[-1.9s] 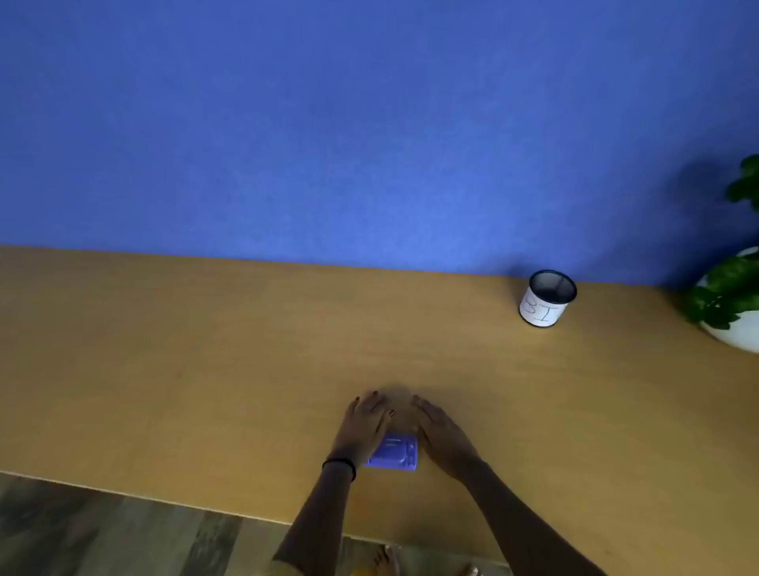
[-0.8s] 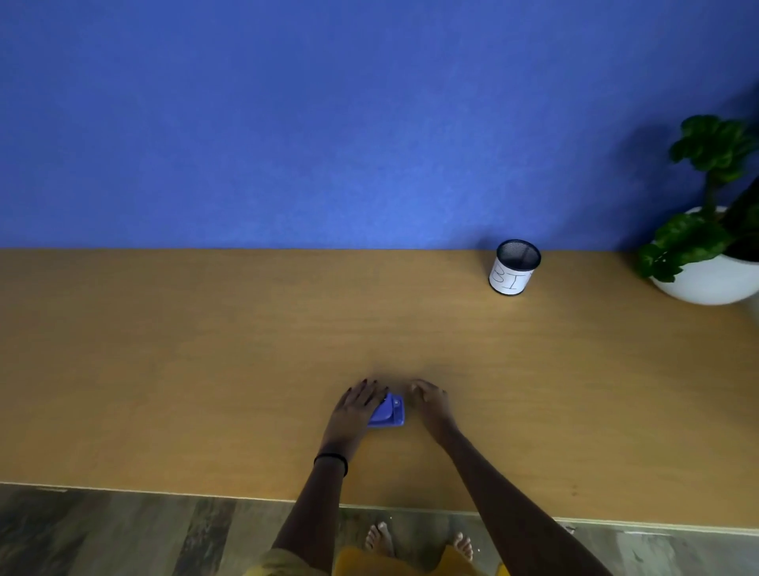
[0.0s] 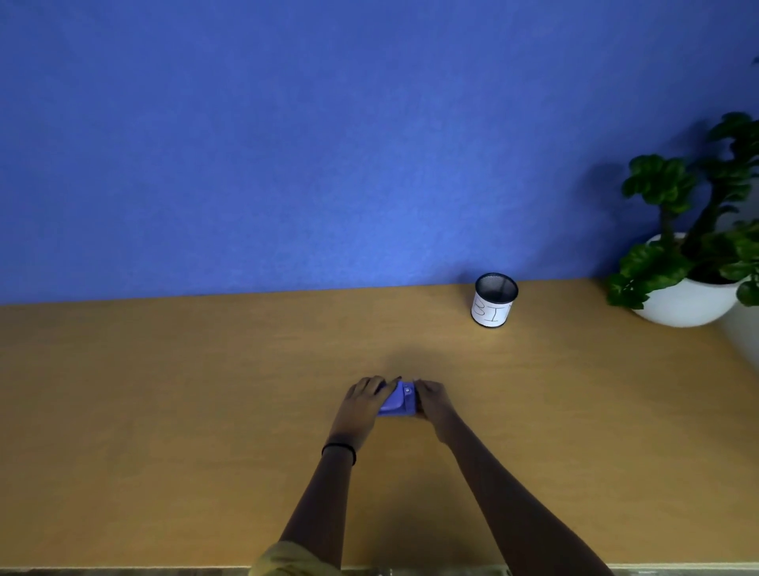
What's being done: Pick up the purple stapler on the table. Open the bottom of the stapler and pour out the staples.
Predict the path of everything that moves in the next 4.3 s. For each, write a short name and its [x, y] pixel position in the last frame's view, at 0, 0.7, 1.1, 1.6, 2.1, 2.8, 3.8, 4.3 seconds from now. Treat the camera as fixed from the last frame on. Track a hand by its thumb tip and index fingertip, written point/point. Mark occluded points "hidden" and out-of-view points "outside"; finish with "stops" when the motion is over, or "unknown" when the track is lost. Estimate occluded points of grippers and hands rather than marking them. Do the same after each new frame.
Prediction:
purple stapler (hole punch): [393, 399] [408, 359] [414, 326] [415, 338] [415, 332] [415, 321] [403, 320] [410, 313]
left hand: [368, 400]/[396, 370] [389, 354]/[412, 332] [393, 344]/[380, 307] [388, 325]/[402, 332] [388, 321]/[401, 326] [387, 325]/[399, 318] [383, 321]/[400, 302] [389, 315]/[406, 297]
right hand: [414, 379]/[404, 394] [429, 340]/[412, 352] [438, 308]/[418, 320] [440, 315]/[420, 331] [445, 310]/[421, 323] [446, 309]/[426, 312] [432, 317]/[410, 311] [437, 313]/[418, 306]

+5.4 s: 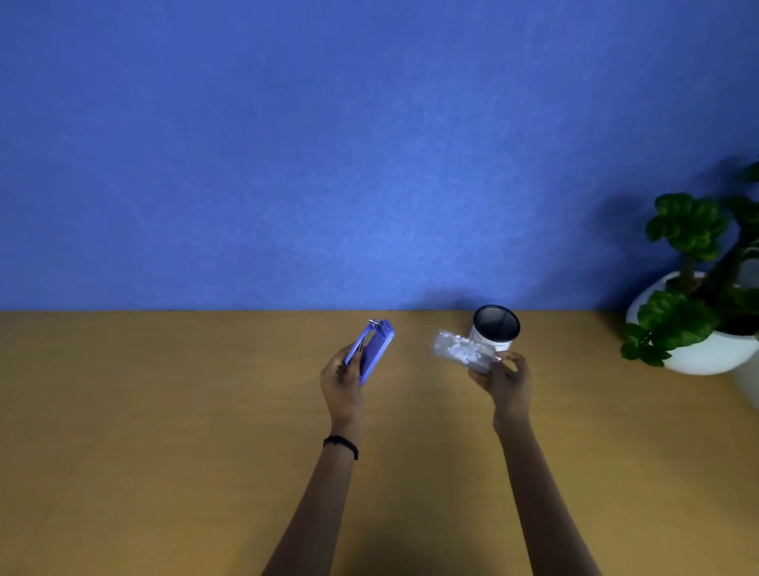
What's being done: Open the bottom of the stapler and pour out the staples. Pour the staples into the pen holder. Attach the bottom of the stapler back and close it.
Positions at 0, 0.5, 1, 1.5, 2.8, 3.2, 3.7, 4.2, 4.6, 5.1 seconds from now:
purple stapler (hole punch): [371, 349] [375, 348] [380, 356] [383, 357] [384, 355] [398, 369] [409, 394] [414, 405] [415, 408] [417, 411]
clear plastic stapler tray: [466, 352] [519, 326] [496, 319] [492, 319] [459, 361] [423, 392] [421, 416] [424, 428] hidden hidden
left hand: [357, 354]/[369, 351] [360, 353]/[373, 347] [366, 361]/[377, 353] [368, 361]/[379, 350] [370, 358]/[384, 355] [385, 372]/[397, 357] [386, 394]/[403, 376] [390, 400]/[411, 385] [392, 401]/[414, 387] [398, 404]/[418, 388]
right hand: [494, 363]/[495, 357] [545, 338]/[539, 330] [514, 325]/[502, 316] [502, 319]/[499, 319] [479, 357]/[473, 356] [446, 383]/[433, 378] [432, 395]/[415, 387] [431, 399]/[413, 392] [437, 395]/[420, 391] [448, 388]/[426, 395]

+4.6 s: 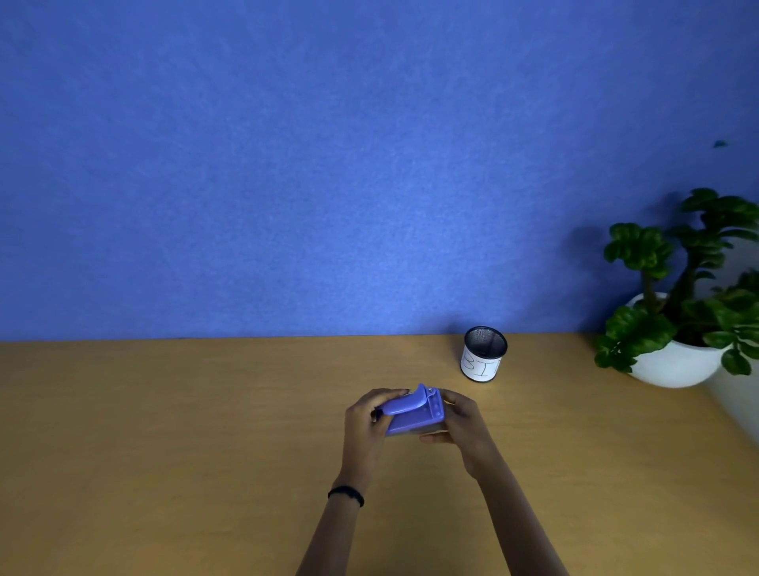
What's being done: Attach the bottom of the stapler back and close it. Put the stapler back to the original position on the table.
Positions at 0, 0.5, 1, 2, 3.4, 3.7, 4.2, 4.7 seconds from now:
purple stapler (hole punch): [412, 410] [414, 412] [414, 418] [410, 428] [346, 503] [343, 508] [345, 509] [348, 513]
left hand: [391, 405]/[410, 388] [396, 407]/[413, 392] [397, 428]/[397, 389] [378, 417]/[388, 422] [330, 489]/[323, 511] [327, 491]/[323, 494] [333, 491]/[326, 493] [331, 496]/[325, 494]
right hand: [431, 398]/[415, 394] [440, 391]/[421, 396] [441, 400]/[422, 403] [445, 410]/[421, 413] [369, 515]/[363, 482] [362, 520]/[359, 492] stops

